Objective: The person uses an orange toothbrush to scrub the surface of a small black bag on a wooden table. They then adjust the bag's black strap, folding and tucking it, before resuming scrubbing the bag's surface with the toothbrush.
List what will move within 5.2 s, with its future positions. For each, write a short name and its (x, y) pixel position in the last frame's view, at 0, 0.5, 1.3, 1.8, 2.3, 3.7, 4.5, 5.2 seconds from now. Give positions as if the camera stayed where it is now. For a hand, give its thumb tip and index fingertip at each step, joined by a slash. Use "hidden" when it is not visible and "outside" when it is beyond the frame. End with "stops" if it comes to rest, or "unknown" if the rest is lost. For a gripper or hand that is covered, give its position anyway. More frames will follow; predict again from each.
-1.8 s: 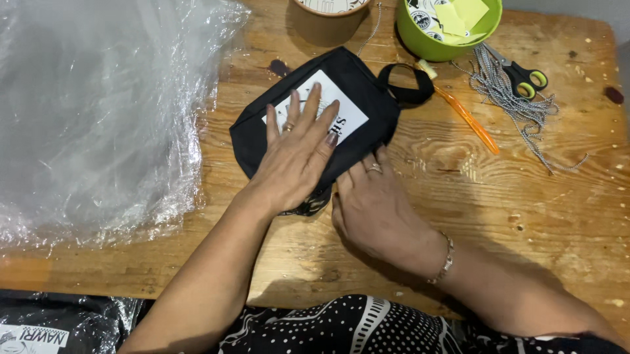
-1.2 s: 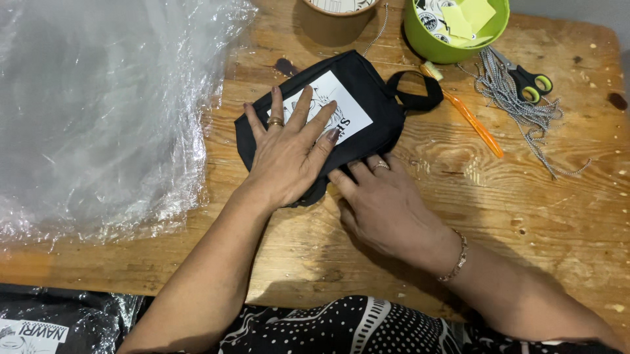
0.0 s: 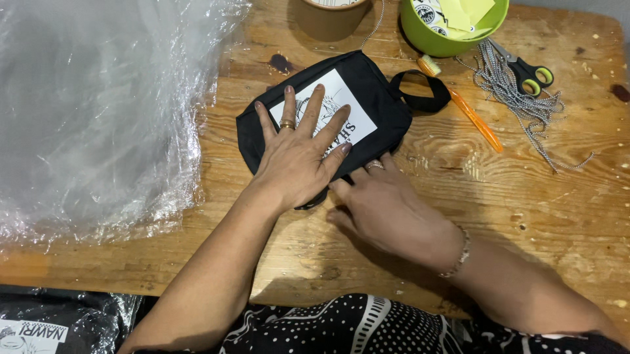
left hand: (346, 145)/(348, 109) (348, 144)/(351, 107) (342, 142)/(345, 105) (344, 143)/(346, 106) (344, 143)/(346, 106) (344, 158)/(330, 96) (347, 173)/(343, 112) (363, 170)/(329, 119)
right hand: (327, 217)/(338, 186) (307, 212)/(350, 195) (335, 207)/(350, 189) (309, 211)/(337, 181) (307, 214)/(342, 184) (313, 160)/(316, 95) (325, 153)/(346, 101) (455, 108)/(481, 122)

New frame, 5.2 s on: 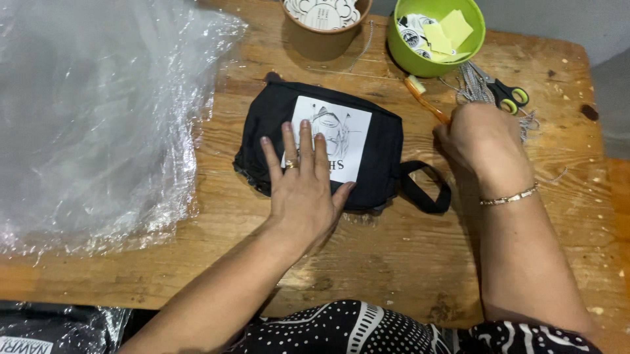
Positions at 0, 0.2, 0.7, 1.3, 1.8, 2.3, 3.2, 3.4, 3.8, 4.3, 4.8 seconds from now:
orange toothbrush: (443, 117) (442, 119) (396, 128) (413, 128) (416, 145) (400, 174) (401, 115) (381, 174) (395, 154) (409, 139) (427, 147)
left hand: (353, 184)/(320, 134) (353, 187)/(321, 137) (379, 223)/(352, 156) (381, 230)/(338, 148) (362, 196)/(332, 137) (361, 198)/(333, 137) (364, 207)/(311, 123) (365, 207)/(312, 123) (364, 205)/(317, 124) stops
right hand: (439, 125)/(463, 138) (451, 127)/(460, 129) (404, 126)/(421, 141) (418, 137)/(436, 145) (430, 143)/(437, 151) (408, 153)/(409, 167) (406, 109)/(425, 114) (387, 174)/(400, 170) (406, 154)/(407, 159) (425, 146)/(419, 148) (445, 144)/(434, 142)

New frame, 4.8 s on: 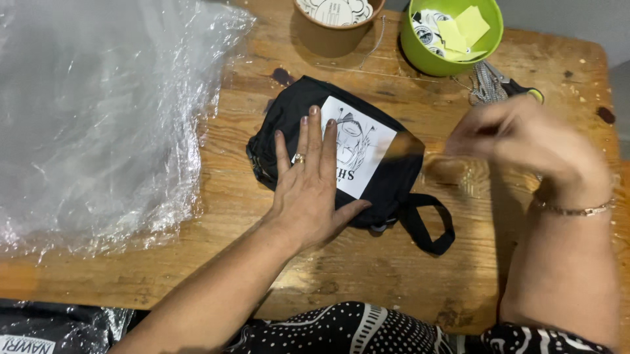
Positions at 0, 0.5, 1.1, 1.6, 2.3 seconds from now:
small black bag with white label and strap: (337, 154) (340, 157) (348, 163) (328, 160) (330, 169)
orange toothbrush: (438, 149) (391, 157) (402, 115) (374, 171) (406, 161)
left hand: (370, 205)/(330, 122) (370, 210)/(329, 122) (323, 152)/(287, 163) (285, 147)/(273, 121) (306, 153)/(294, 104)
right hand: (457, 147)/(445, 144) (391, 161)/(396, 155) (411, 120)/(414, 131) (383, 170)/(380, 180) (422, 167)/(417, 171)

